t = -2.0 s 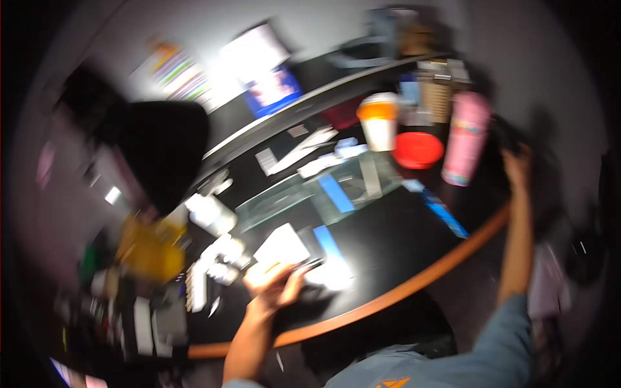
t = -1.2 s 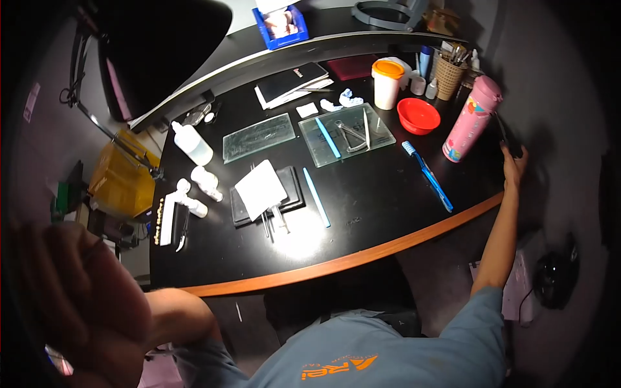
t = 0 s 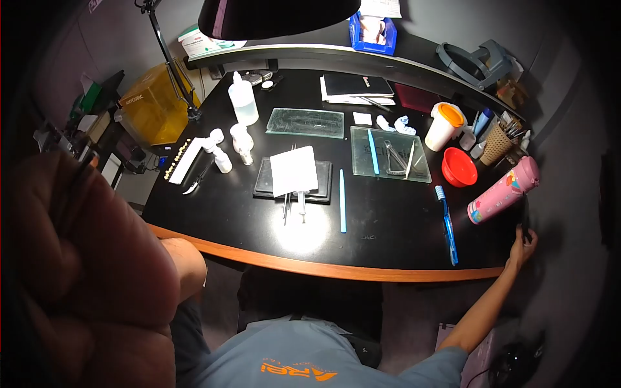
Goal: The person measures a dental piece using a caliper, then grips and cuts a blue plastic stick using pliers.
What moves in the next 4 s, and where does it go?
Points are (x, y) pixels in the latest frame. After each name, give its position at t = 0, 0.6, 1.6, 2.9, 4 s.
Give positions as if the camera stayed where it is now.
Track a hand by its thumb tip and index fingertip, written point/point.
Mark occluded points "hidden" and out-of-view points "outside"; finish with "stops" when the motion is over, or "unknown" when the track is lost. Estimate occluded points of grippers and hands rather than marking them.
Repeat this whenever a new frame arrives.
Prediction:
metal dental caliper: (82, 179) (65, 183) (62, 179) (101, 110) (318, 176)
right hand: (519, 225)/(529, 228) (518, 225)/(523, 231) (518, 225)/(526, 228) (520, 223)/(529, 230) (388, 173)/(390, 173)

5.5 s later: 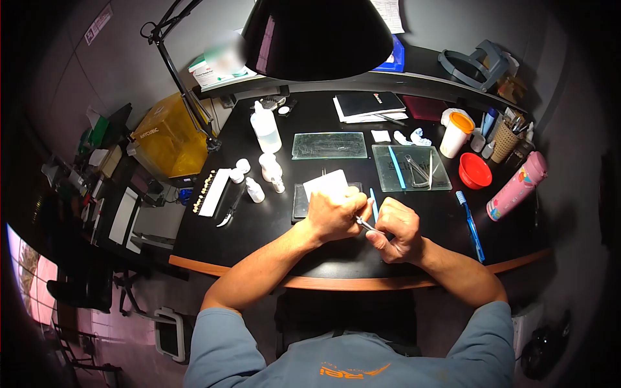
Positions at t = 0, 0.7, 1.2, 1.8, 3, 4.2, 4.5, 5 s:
metal dental caliper: (367, 225) (382, 200) (381, 201) (377, 206) (383, 201) (380, 202) (381, 205) (385, 204)
left hand: (370, 202)/(355, 210) (376, 208)/(371, 200) (376, 205)/(371, 204) (376, 209)/(362, 211) (375, 206)/(364, 210) (373, 207)/(362, 209) (372, 209)/(362, 211) (377, 209)/(383, 198)
right hand: (366, 235)/(380, 233) (385, 199)/(397, 207) (385, 203)/(398, 210) (382, 209)/(394, 214) (387, 205)/(394, 208) (384, 207)/(391, 210) stops

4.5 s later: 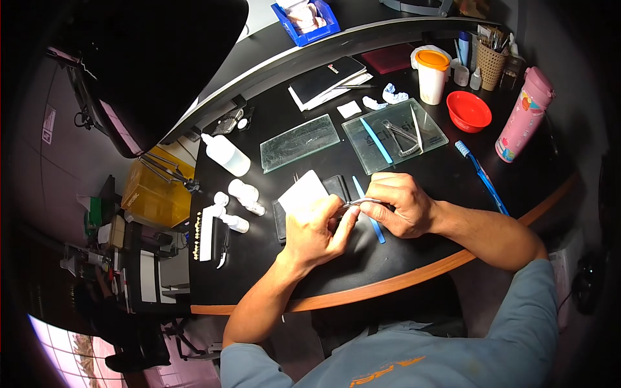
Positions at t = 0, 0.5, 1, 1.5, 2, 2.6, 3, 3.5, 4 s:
metal dental caliper: (360, 202) (364, 201) (360, 204) (365, 213) (375, 184) (372, 208) (363, 207) (396, 164) (376, 176)
left hand: (352, 209)/(341, 215) (357, 209)/(358, 195) (355, 212)/(353, 204) (364, 216)/(342, 217) (362, 216)/(344, 210) (354, 224)/(345, 219) (349, 223)/(348, 202) (311, 194)/(313, 182) (314, 196)/(314, 189)
right hand: (363, 208)/(375, 208) (362, 208)/(377, 208) (362, 213)/(377, 212) (369, 229)/(377, 218) (396, 177)/(381, 170) (375, 207)/(373, 196) (362, 210)/(365, 206) (398, 136)/(393, 143) (367, 168)/(373, 165)

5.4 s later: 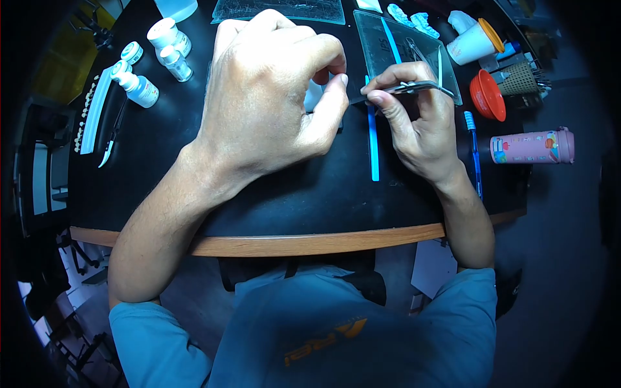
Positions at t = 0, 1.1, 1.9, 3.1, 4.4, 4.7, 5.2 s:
left hand: (327, 81)/(333, 75) (329, 86)/(334, 81) (329, 85)/(331, 80) (328, 86)/(333, 81) (333, 90)/(335, 85) stops

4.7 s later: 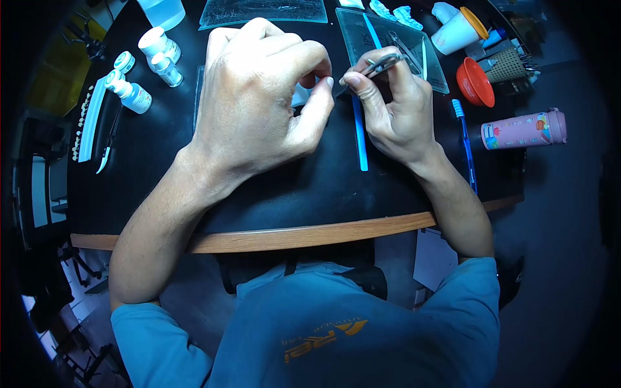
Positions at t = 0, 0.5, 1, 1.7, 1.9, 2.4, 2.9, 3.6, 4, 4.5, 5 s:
metal dental caliper: (373, 70) (376, 69) (377, 67) (390, 60) (404, 54) (401, 54) (408, 52) (417, 50) (420, 64) (428, 78) (423, 77)
right hand: (344, 78)/(357, 73) (347, 76)/(361, 73) (351, 74)/(362, 73) (365, 62)/(370, 64) (381, 52)/(383, 55) (382, 55)/(385, 56) (389, 48)/(388, 51) (395, 46)/(394, 49) (404, 61)/(402, 62) (420, 79)/(422, 77) (412, 81)/(414, 77)

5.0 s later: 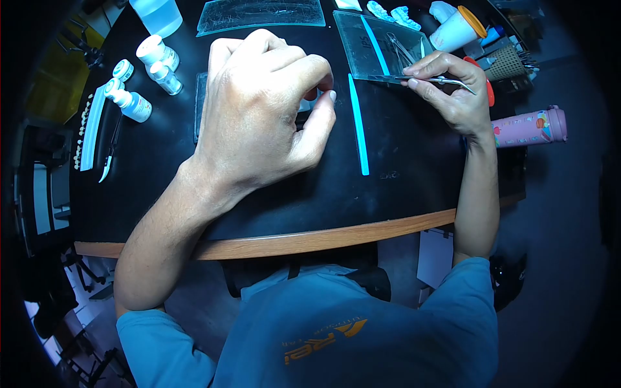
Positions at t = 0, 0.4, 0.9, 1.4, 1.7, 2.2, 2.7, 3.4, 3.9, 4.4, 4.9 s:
metal dental caliper: (422, 80) (423, 79) (422, 76) (425, 78) (425, 80) (425, 81) (423, 87) (434, 81) (436, 85) (436, 90) (435, 93)
right hand: (412, 83)/(414, 79) (413, 82)/(414, 78) (412, 79)/(415, 75) (414, 81)/(416, 76) (416, 85)/(417, 81) (414, 86)/(415, 81) (415, 90)/(415, 87) (426, 76)/(433, 83) (425, 79)/(432, 87) (423, 82)/(430, 91) (423, 85)/(430, 93)

